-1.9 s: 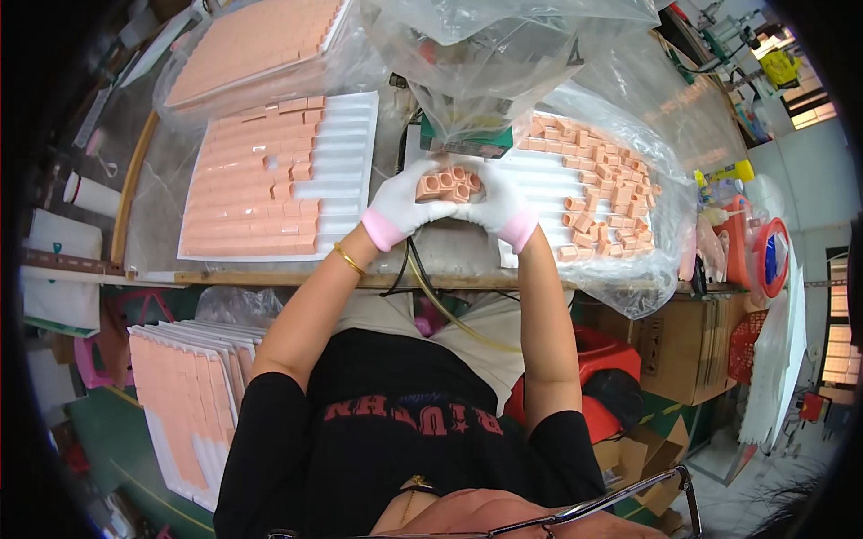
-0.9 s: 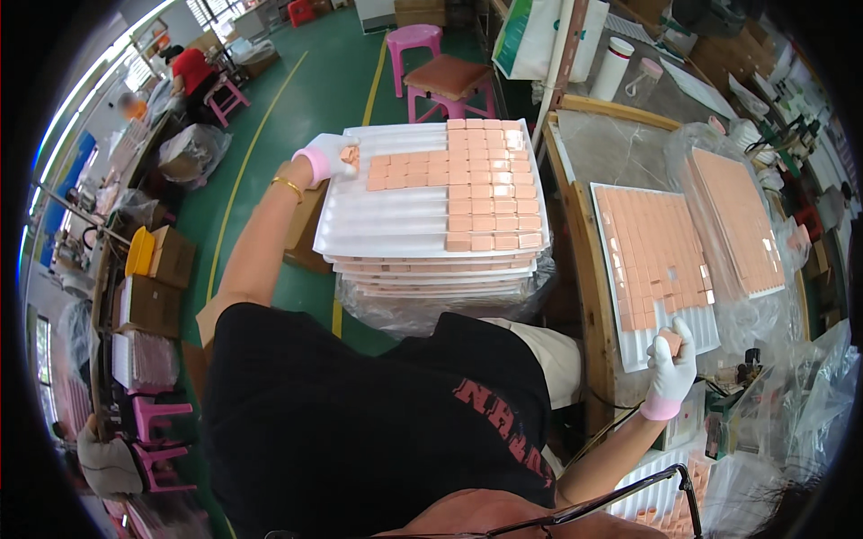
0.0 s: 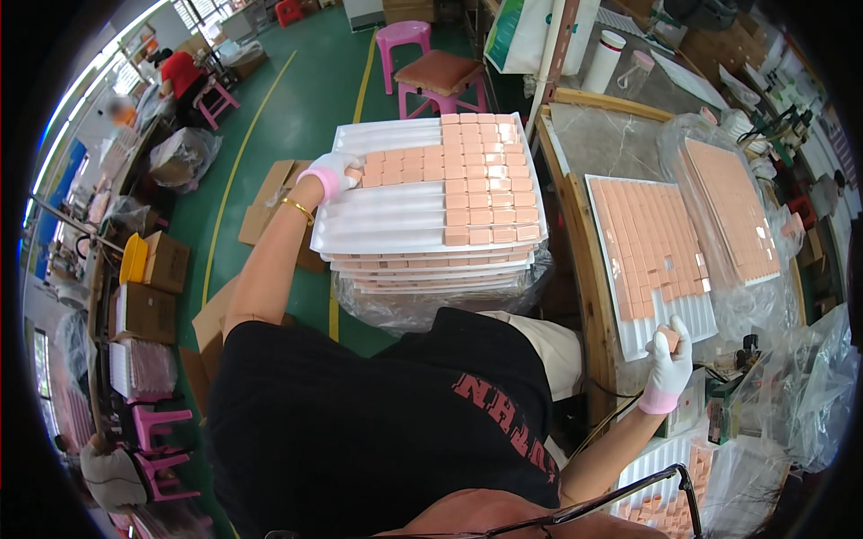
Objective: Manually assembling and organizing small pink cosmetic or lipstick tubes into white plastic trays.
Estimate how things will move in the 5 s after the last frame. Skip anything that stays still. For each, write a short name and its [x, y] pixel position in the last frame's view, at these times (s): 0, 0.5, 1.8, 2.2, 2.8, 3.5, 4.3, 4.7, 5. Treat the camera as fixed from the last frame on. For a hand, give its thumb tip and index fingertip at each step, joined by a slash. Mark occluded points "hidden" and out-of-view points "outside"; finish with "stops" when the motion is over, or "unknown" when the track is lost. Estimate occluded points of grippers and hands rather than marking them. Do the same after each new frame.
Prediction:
pink lipstick tube: [667, 338] [666, 346] [428, 126] hidden hidden hidden hidden hidden hidden
pink square tube cap: hidden hidden hidden hidden [619, 301] [659, 392] [671, 413] hidden hidden
pink lipstick tube base: hidden hidden hidden hidden [659, 501] [677, 468] hidden hidden hidden
pink square tube cap: hidden hidden hidden hidden hidden hidden hidden [640, 301] [659, 322]
left hand: [356, 178]/[356, 165] [347, 149]/[344, 140] [422, 129]/[423, 125] [440, 117]/[443, 103] [605, 304]/[621, 304] [652, 395]/[666, 389] [651, 388]/[675, 376] [635, 306]/[643, 298] [658, 334]/[659, 321]
right hand: [659, 334]/[673, 318] [657, 341]/[670, 326] [588, 304]/[605, 283] [585, 318]/[600, 305] [647, 499]/[654, 501] [672, 468]/[678, 466] [661, 409]/[675, 413] [678, 420]/[691, 428] [645, 504]/[654, 505]

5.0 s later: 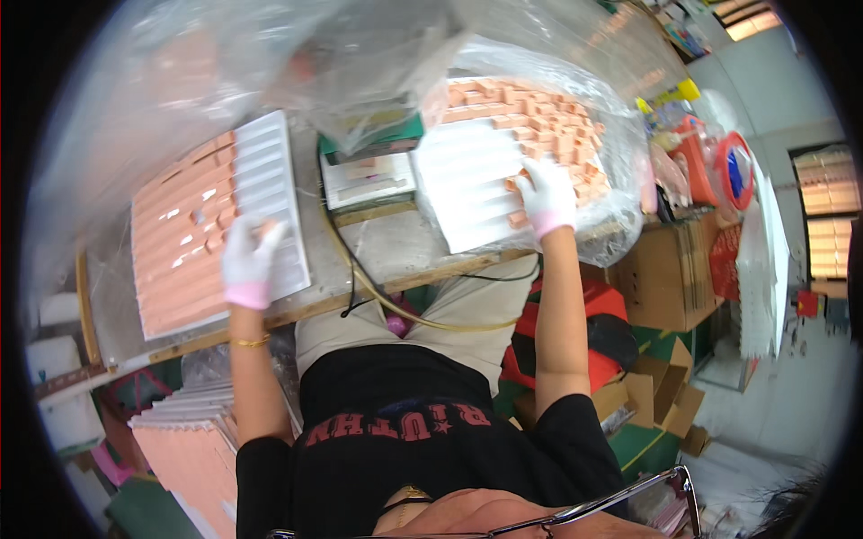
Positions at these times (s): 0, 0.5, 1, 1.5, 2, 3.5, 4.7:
pink square tube cap: [266, 228] [387, 214] hidden hidden hidden hidden hidden
pink lipstick tube base: [518, 182] [399, 203] hidden hidden hidden hidden hidden
pink square tube cap: hidden hidden [251, 268] [341, 222] [383, 216] hidden hidden
pink lipstick tube base: hidden hidden hidden [512, 177] [395, 195] hidden hidden
bunch of pink lipstick tubes: hidden hidden hidden hidden hidden [378, 209] [338, 143]
left hand: [280, 227]/[265, 225] [373, 195]/[396, 192] [254, 278]/[244, 253] [332, 223]/[340, 215] [360, 207]/[387, 207] [379, 230]/[365, 203] [355, 159]/[340, 139]
right hand: [520, 180]/[524, 165] [395, 221]/[397, 190] [376, 165]/[385, 138] [515, 184]/[507, 164] [397, 212]/[391, 181] [409, 208]/[408, 185] [378, 164]/[385, 147]

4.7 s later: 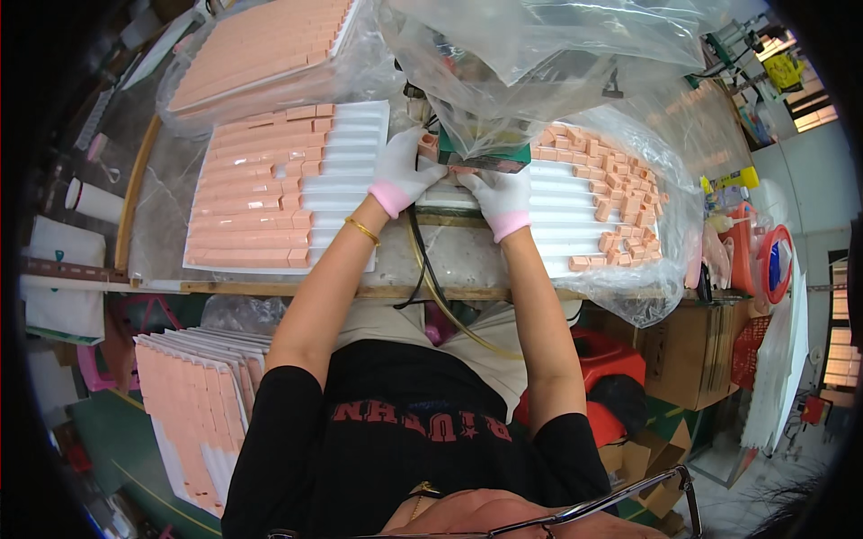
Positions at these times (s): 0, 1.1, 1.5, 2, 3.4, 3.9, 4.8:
bunch of pink lipstick tubes: [430, 147] [154, 406] [158, 410] [173, 434] hidden hidden hidden
pink lipstick tube: [465, 170] [384, 237] [382, 243] [377, 246] hidden hidden hidden
left hand: [441, 166]/[433, 143] [165, 403]/[155, 393] [162, 418]/[156, 412] [176, 440]/[168, 425] [167, 429]/[159, 430] [306, 264]/[304, 249] [434, 213]/[442, 208]
right hand: [461, 177]/[471, 164] [388, 250]/[382, 234] [386, 255]/[379, 240] [380, 258]/[371, 233] [326, 329]/[307, 297] [464, 287]/[464, 255] [563, 256]/[574, 239]

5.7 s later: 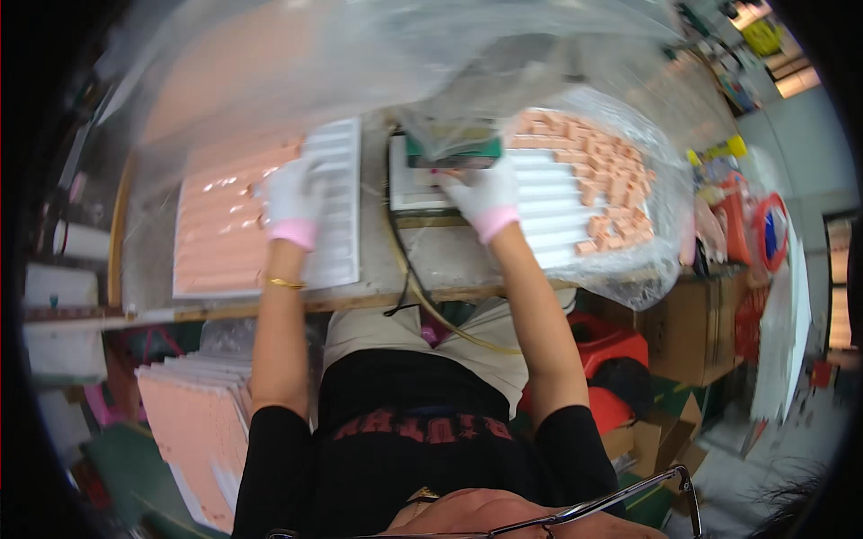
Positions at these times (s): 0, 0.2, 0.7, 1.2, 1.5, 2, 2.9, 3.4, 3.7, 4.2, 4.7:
pink square tube cap: hidden [280, 189] [371, 184] [431, 221] [443, 207] hidden hidden hidden hidden hidden hidden
pink lipstick tube base: hidden hidden [561, 180] [499, 193] [451, 204] hidden hidden hidden hidden hidden hidden
pink square tube cap: hidden hidden hidden hidden hidden [275, 174] [450, 210] [444, 214] [448, 207] [431, 173] [427, 169]
pink lipstick tube base: hidden hidden hidden hidden hidden hidden [476, 211] [467, 231] [461, 223] [492, 207] [490, 218]
left hand: [324, 183]/[321, 165] [282, 197]/[283, 181] [370, 178]/[375, 171] [436, 205]/[440, 202] [423, 197]/[429, 187] [274, 177]/[272, 165] [449, 225]/[452, 204] [446, 231]/[447, 204] [452, 225]/[446, 198] [434, 187]/[415, 173] [439, 171]/[408, 158]
right hand: [444, 182]/[457, 164] [439, 174]/[459, 156] [552, 191]/[562, 187] [457, 231]/[443, 206] [441, 222]/[445, 203] [475, 172]/[499, 155] [479, 217]/[478, 187] [466, 240]/[464, 210] [457, 227]/[456, 201] [495, 209]/[499, 193] [491, 215]/[496, 197]

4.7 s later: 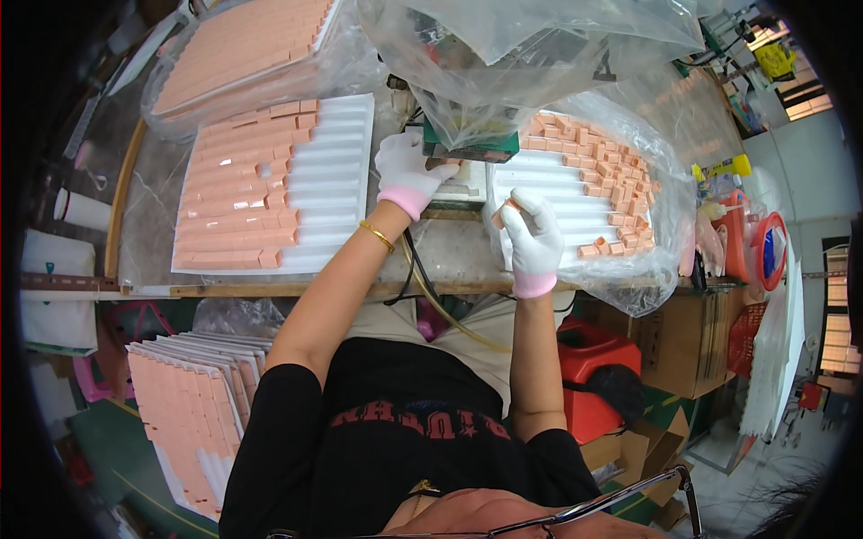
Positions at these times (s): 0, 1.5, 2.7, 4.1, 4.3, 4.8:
pink lipstick tube base: [503, 216] [442, 210] hidden hidden hidden hidden
bunch of pink lipstick tubes: hidden [446, 169] [423, 158] [154, 455] [158, 447] [182, 476]
pink lipstick tube: hidden hidden [456, 165] [400, 198] [409, 201] [409, 206]
left hand: [454, 165]/[424, 150] [446, 226]/[438, 200] [443, 173]/[428, 127] [162, 449]/[153, 446] [166, 444]/[158, 438] [190, 480]/[182, 475]
right hand: [504, 212]/[510, 196] [453, 221]/[456, 193] [462, 181]/[468, 157] [398, 222]/[387, 190] [404, 226]/[393, 193] [405, 229]/[395, 197]

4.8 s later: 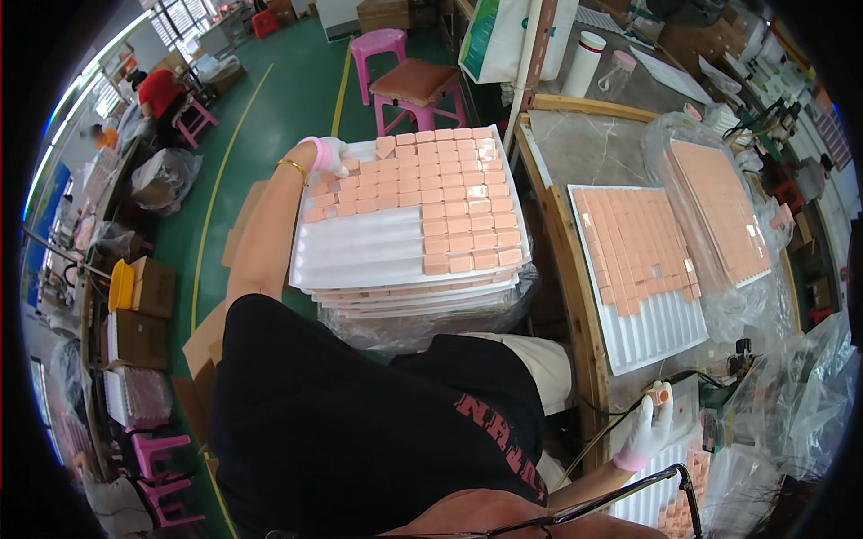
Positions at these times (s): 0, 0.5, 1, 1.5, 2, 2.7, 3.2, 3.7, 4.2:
bunch of pink lipstick tubes: [348, 166] [386, 140] hidden hidden hidden hidden hidden hidden hidden
pink lipstick tube: [661, 398] [658, 405] [647, 398] [577, 341] [348, 140] hidden hidden hidden hidden
pink square tube cap: hidden hidden hidden hidden hidden hidden [611, 293] [646, 413] [645, 439]
pink lipstick tube base: hidden hidden hidden hidden hidden hidden outside [651, 505] [661, 447]
left hand: [342, 173]/[342, 163] [384, 148]/[385, 141] [388, 147]/[389, 142] [568, 338]/[573, 342] [369, 144]/[360, 140] [595, 306]/[616, 301] [602, 287]/[618, 288] [640, 411]/[655, 407] [637, 438]/[650, 433]
right hand: [647, 400]/[663, 385] [644, 406]/[660, 393] [632, 401]/[649, 385] [556, 346]/[575, 318] [593, 349]/[613, 327] [597, 393]/[616, 378] outside [650, 507]/[657, 504] [655, 449]/[670, 445]

